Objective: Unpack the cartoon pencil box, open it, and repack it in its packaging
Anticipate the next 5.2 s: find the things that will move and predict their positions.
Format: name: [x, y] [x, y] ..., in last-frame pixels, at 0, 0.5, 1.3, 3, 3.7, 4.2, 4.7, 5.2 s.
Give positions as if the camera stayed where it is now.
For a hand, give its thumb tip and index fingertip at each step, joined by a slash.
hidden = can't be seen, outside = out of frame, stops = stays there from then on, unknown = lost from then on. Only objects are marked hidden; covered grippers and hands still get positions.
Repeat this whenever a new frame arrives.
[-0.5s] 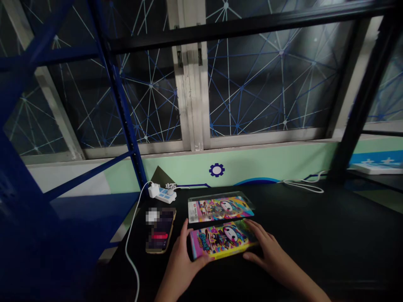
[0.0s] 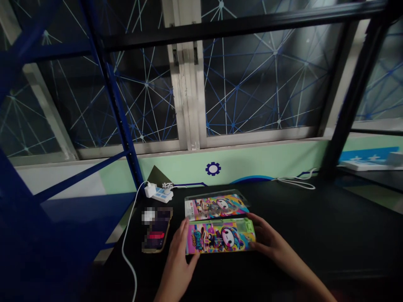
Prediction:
colorful cartoon pencil box: [220, 236] [224, 226] [214, 209] [207, 218] stops
printed cartoon backing card: [216, 206] [216, 206] hidden hidden hidden [266, 198] [266, 192] [243, 197]
clear plastic blister tray: [217, 202] [217, 202] [213, 205] [209, 209] [208, 208] stops
left hand: [191, 250]/[187, 223] [196, 238]/[187, 213] [199, 213]/[191, 200] [199, 227]/[199, 207] [200, 219]/[204, 207] [202, 216]/[204, 208] [198, 218]/[204, 208] [201, 219]/[205, 206]
right hand: [250, 240]/[244, 213] [245, 236]/[246, 204] [233, 208]/[230, 192] unknown

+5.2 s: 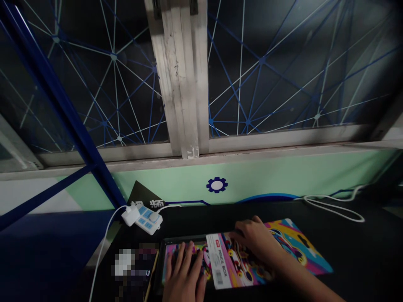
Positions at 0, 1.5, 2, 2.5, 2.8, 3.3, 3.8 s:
colorful cartoon pencil box: [203, 263] [204, 261] [208, 264] [200, 264] [206, 272] [219, 286] outside
printed cartoon backing card: [264, 254] [299, 258] [269, 262] [257, 264] [230, 266] [230, 285] outside
clear plastic blister tray: [202, 263] [205, 262] [208, 264] [199, 266] [206, 275] [221, 295] outside
left hand: [196, 271]/[203, 251] [195, 271]/[202, 252] [197, 270]/[199, 247] [166, 291]/[160, 266] [175, 300]/[166, 270] outside/[176, 286] outside
right hand: [230, 229]/[239, 237] [260, 231]/[267, 239] [235, 233]/[233, 226] [222, 301]/[229, 264] outside/[210, 272] [274, 285]/[273, 269] outside

